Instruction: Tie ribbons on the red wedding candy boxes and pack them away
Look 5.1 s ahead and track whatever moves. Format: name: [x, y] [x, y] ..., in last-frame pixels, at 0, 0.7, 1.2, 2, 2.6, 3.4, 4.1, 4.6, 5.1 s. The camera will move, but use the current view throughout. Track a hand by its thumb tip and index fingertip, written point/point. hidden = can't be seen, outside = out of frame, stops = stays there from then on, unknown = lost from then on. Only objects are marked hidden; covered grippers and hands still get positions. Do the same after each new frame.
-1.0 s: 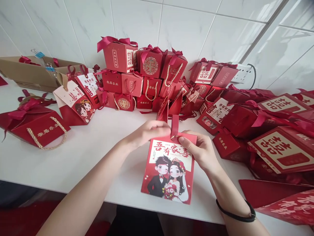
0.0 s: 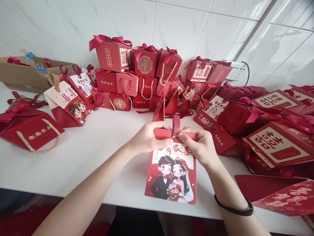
red candy box with bride and groom picture and red strap: [172, 167] [175, 168] [175, 168] [174, 166] [173, 191] [180, 195] [196, 166] [172, 157] [176, 178]
left hand: [174, 141]/[171, 138] [172, 136]/[175, 132] [174, 134]/[177, 133] [176, 135]/[174, 124] [171, 131]/[167, 140] [176, 136]/[176, 141] [188, 154]/[183, 152] [167, 121]/[169, 125] [167, 123]/[169, 130]
right hand: [178, 134]/[177, 141] [179, 133]/[179, 140] [180, 133]/[180, 141] [179, 135]/[179, 141] [169, 147]/[169, 154] [196, 134]/[190, 136] unknown

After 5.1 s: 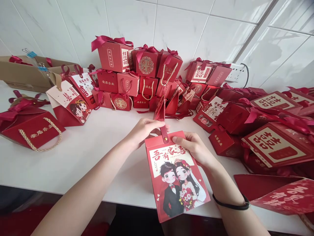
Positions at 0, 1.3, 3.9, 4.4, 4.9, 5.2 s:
red candy box with bride and groom picture and red strap: [176, 176] [195, 196] hidden hidden hidden hidden
red candy box with cream top, cartoon couple and gold strap: [68, 104] [68, 104] [68, 104] [118, 121] [165, 138] [164, 143]
left hand: [167, 122]/[169, 129] [180, 144]/[175, 146] outside unknown
right hand: [173, 138]/[167, 141] [174, 145]/[173, 151] unknown

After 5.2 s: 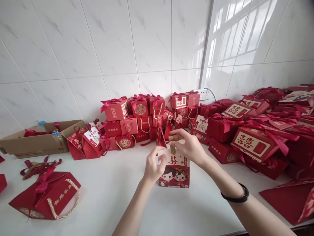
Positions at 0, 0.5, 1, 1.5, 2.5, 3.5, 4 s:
red candy box with cream top, cartoon couple and gold strap: [175, 169] [173, 171] [174, 174] [175, 175] [176, 176] [213, 200] [206, 202]
left hand: [165, 156]/[167, 153] [169, 157]/[167, 156] [169, 157]/[169, 161] [170, 158]/[170, 162] [171, 158]/[169, 165] [168, 156]/[174, 158] [173, 159]/[172, 161]
right hand: [170, 143]/[169, 137] [176, 153]/[176, 152] [174, 155]/[176, 147] [175, 156]/[178, 155] [175, 156]/[178, 155] [178, 150]/[181, 158] [171, 158]/[168, 168]

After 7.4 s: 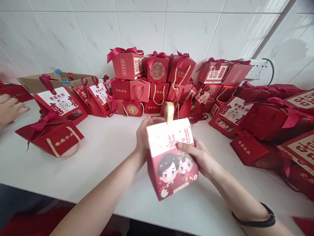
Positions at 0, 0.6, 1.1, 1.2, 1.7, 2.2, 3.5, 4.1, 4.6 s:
red candy box with cream top, cartoon couple and gold strap: [172, 157] [178, 150] [180, 152] [180, 152] [180, 153] [180, 155] [179, 155] [182, 162] [181, 161]
left hand: [151, 112]/[163, 126] [179, 132]/[174, 133] [181, 136]/[179, 137] [182, 136]/[179, 137] [182, 137]/[179, 139] [184, 139]/[179, 139] [182, 137]/[177, 139] [183, 136]/[174, 142] [184, 137]/[177, 142]
right hand: [176, 145]/[170, 141] [187, 134]/[187, 131] [187, 138]/[188, 131] [187, 137]/[189, 132] [188, 136]/[190, 134] [188, 138]/[192, 135] [186, 135]/[190, 133] [188, 134]/[196, 138] [187, 135]/[194, 138]

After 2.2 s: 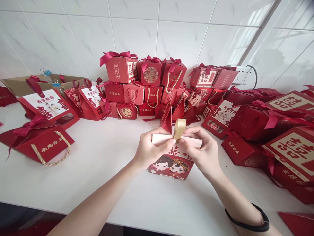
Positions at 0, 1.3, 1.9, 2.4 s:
red candy box with cream top, cartoon couple and gold strap: [173, 157] [172, 157] [174, 164] [174, 164]

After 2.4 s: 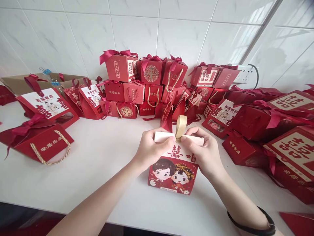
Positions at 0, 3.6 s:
red candy box with cream top, cartoon couple and gold strap: [175, 163] [165, 191]
left hand: [177, 139]/[170, 144] [152, 117]/[153, 120]

